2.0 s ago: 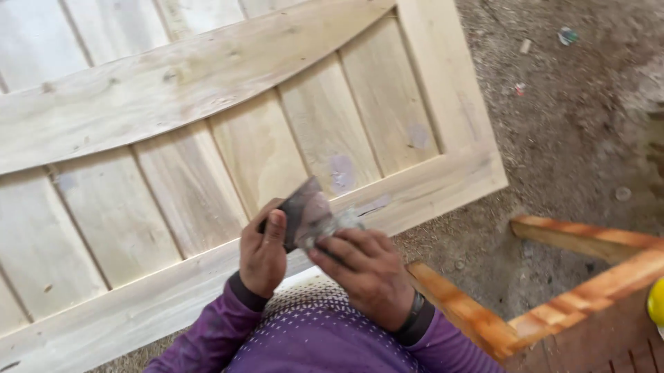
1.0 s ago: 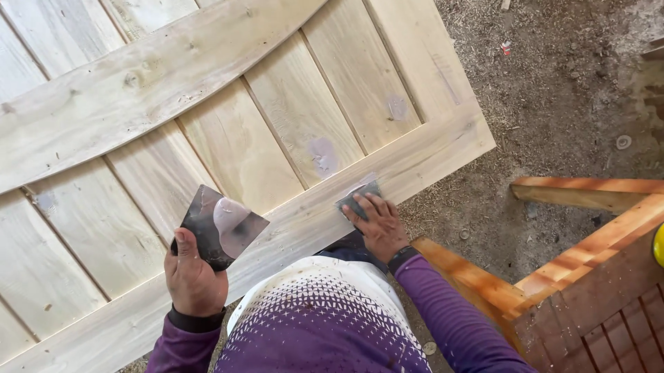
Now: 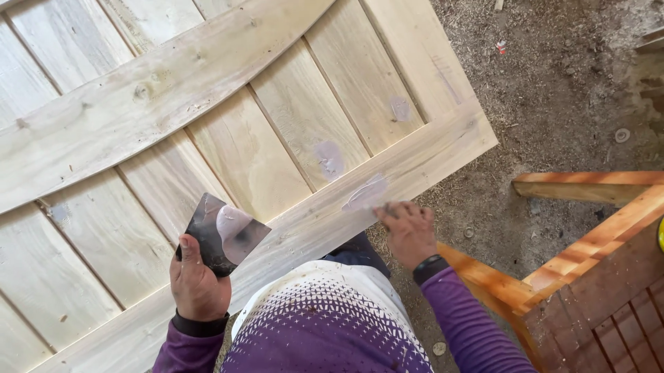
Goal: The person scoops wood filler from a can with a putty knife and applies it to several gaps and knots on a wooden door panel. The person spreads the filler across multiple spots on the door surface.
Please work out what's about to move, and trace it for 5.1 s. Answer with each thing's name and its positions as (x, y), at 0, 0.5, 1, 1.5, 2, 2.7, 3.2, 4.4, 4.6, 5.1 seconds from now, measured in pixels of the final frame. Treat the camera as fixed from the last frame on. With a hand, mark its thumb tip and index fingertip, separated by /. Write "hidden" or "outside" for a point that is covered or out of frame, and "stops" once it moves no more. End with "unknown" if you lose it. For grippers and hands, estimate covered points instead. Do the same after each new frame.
wide metal scraper with filler blob: (223, 233) (204, 238) (193, 245) (196, 251) (208, 247) (296, 191) (340, 191) (498, 223) (528, 245) (556, 233)
small metal putty scraper: (389, 209) (361, 205) (360, 219) (411, 181) (380, 215) (460, 107) (442, 94) (461, 65) (470, 80) (447, 57)
left hand: (175, 240)/(209, 221) (160, 245)/(193, 223) (146, 250)/(182, 226) (148, 254)/(186, 234) (162, 251)/(198, 230) (270, 194)/(277, 176) (327, 193)/(310, 177) (516, 254)/(474, 234) (547, 278)/(500, 256) (587, 263)/(535, 248)
right hand: (396, 231)/(372, 213) (362, 229)/(354, 199) (374, 241)/(348, 222) (417, 185)/(406, 173) (390, 218)/(375, 212) (460, 124)/(460, 92) (424, 107)/(451, 79) (484, 62)/(472, 84) (489, 80)/(477, 95) (467, 51)/(458, 76)

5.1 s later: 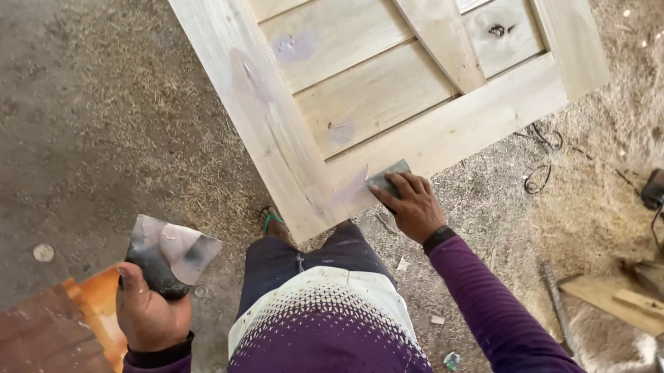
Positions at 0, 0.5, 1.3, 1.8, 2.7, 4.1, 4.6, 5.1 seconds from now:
wide metal scraper with filler blob: (169, 255) (237, 267) (226, 267) (222, 258) (184, 247) (270, 223) (253, 254) (261, 291)
small metal putty scraper: (389, 179) (399, 195) (386, 182) (389, 198) (367, 204) (284, 229) (342, 159) (339, 169)
left hand: (116, 272)/(151, 235) (194, 285)/(211, 250) (181, 283)/(202, 251) (175, 270)/(199, 239) (130, 253)/(167, 226) (235, 212)/(270, 203) (209, 264)/(233, 236) (226, 312)/(236, 278)
right hand: (393, 202)/(370, 191) (398, 215)/(381, 203) (386, 206)/(372, 189) (391, 222)/(374, 205) (371, 216)/(367, 201) (301, 254)/(277, 249) (362, 159)/(334, 180) (365, 168)/(346, 194)

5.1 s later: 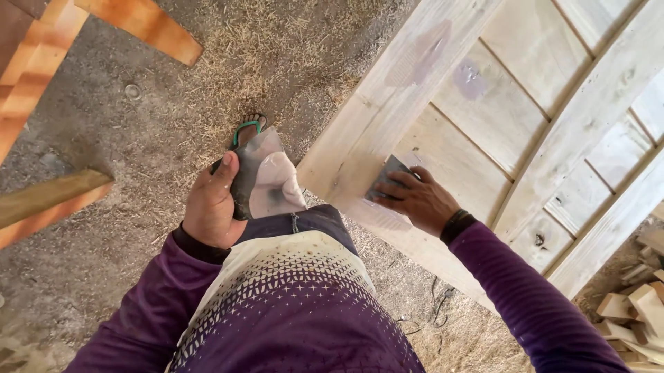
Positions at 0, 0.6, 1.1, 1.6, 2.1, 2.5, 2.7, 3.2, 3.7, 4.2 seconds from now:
wide metal scraper with filler blob: (264, 176) (282, 177) (311, 182) (326, 182) (445, 218) outside (639, 372) (600, 321) (611, 319) (571, 292)
small metal putty scraper: (389, 179) (426, 208) (433, 235) (401, 256) (484, 316) (576, 366) outside (638, 361) (629, 359) (554, 301)
left hand: (225, 153)/(257, 142) (249, 150)/(279, 149) (288, 152)/(311, 154) (321, 145)/(342, 154) (441, 218)/(438, 189) outside outside (607, 301)/(608, 311) (628, 312)/(601, 302) (574, 275)/(568, 278)
right hand: (401, 202)/(371, 198) (438, 231)/(407, 221) (432, 250)/(424, 232) (403, 261)/(397, 247) (504, 330)/(508, 307) (596, 360)/(590, 330) outside/(608, 344) outside outside/(621, 362) (548, 318)/(543, 298)

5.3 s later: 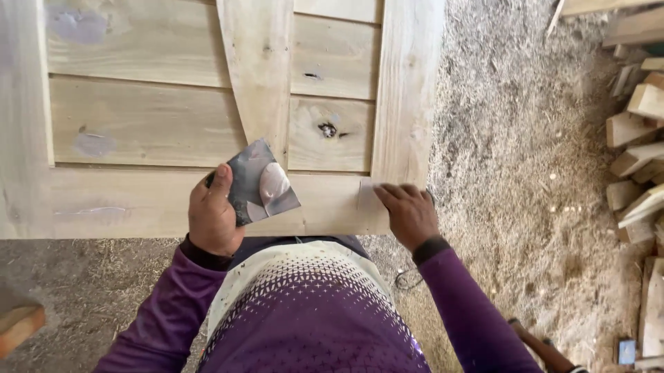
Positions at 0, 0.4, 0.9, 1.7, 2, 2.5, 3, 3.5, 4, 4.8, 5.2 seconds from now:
wide metal scraper with filler blob: (257, 184) (260, 184) (261, 185) (226, 178) (201, 172) (135, 147) (108, 157) (109, 140) (82, 151) (54, 209) (151, 253)
small metal putty scraper: (382, 186) (372, 220) (379, 228) (370, 240) (398, 228) (343, 204) (275, 176) (272, 185) (275, 149) (256, 159) (282, 159)
left hand: (218, 165)/(250, 167) (220, 164)/(250, 172) (225, 162)/(250, 167) (186, 146)/(220, 144) (158, 141)/(196, 142) (83, 121)/(125, 121) (57, 132)/(94, 133) (57, 109)/(101, 118) (22, 126)/(70, 128) outside/(29, 195) (105, 269)/(127, 244)
right hand: (393, 202)/(375, 188) (373, 241)/(356, 226) (382, 246)/(367, 227) (367, 257)/(352, 237) (391, 238)/(389, 224) (295, 220)/(288, 200) (260, 191)/(260, 157) (255, 199)/(258, 169) (287, 163)/(272, 148) (276, 174)/(240, 180) (300, 168)/(271, 177)

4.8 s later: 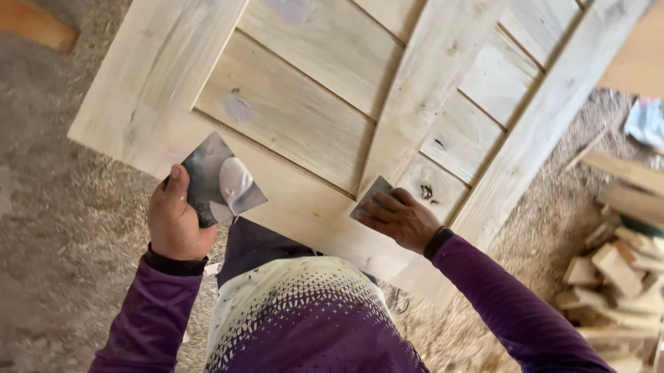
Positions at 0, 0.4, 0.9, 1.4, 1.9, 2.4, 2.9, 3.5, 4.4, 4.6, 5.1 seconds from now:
wide metal scraper with filler blob: (220, 181) (268, 251) (284, 267) (315, 265) (315, 267) (312, 263) (310, 262) (338, 261) (402, 203) (381, 193) (349, 159)
small metal putty scraper: (373, 200) (388, 207) (366, 217) (431, 212) (395, 204) (365, 193) (406, 210) (401, 219) (451, 217) (445, 196) (434, 201)
left hand: (172, 167)/(201, 156) (230, 253)/(249, 232) (277, 274)/(273, 260) (282, 263)/(298, 250) (295, 269)/(303, 259) (279, 259)/(296, 246) (278, 261)/(290, 248) (308, 256)/(320, 234) (386, 196)/(391, 198) (365, 181)/(372, 186) (330, 142)/(338, 150)
right hand: (382, 219)/(354, 212) (398, 221)/(372, 218) (371, 233)/(352, 218) (433, 223)/(418, 214) (393, 228)/(377, 208) (369, 210)/(360, 190) (402, 232)/(388, 213) (413, 227)/(394, 218) (457, 227)/(453, 209) (453, 205)/(445, 189) (408, 217)/(425, 190)

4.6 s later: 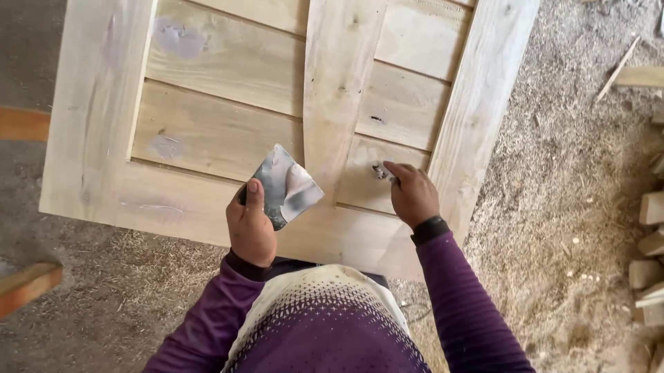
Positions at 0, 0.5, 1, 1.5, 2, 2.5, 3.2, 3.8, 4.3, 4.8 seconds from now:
wide metal scraper with filler blob: (281, 188) (246, 164) (262, 174) (326, 283) (331, 296) (407, 298) (423, 295) stops
small metal putty scraper: (387, 172) (385, 180) (378, 194) (405, 154) (367, 152) (387, 151) (406, 164) (389, 176) (396, 168) (401, 185)
left hand: (251, 181)/(276, 183) (215, 153)/(238, 158) (227, 168)/(249, 163) (299, 298)/(311, 276) (309, 315)/(329, 325) (395, 325)/(386, 302) (431, 306)/(413, 309) (418, 333)/(416, 307) (423, 323)/(420, 300) (414, 330)/(413, 302)
right hand: (398, 179)/(386, 164) (364, 203)/(370, 171) (391, 210)/(373, 193) (417, 164)/(393, 171) (388, 156)/(365, 169) (405, 162)/(388, 170) (421, 175)/(399, 181) (406, 168)/(388, 180) (420, 185)/(390, 184) (417, 201)/(392, 190)

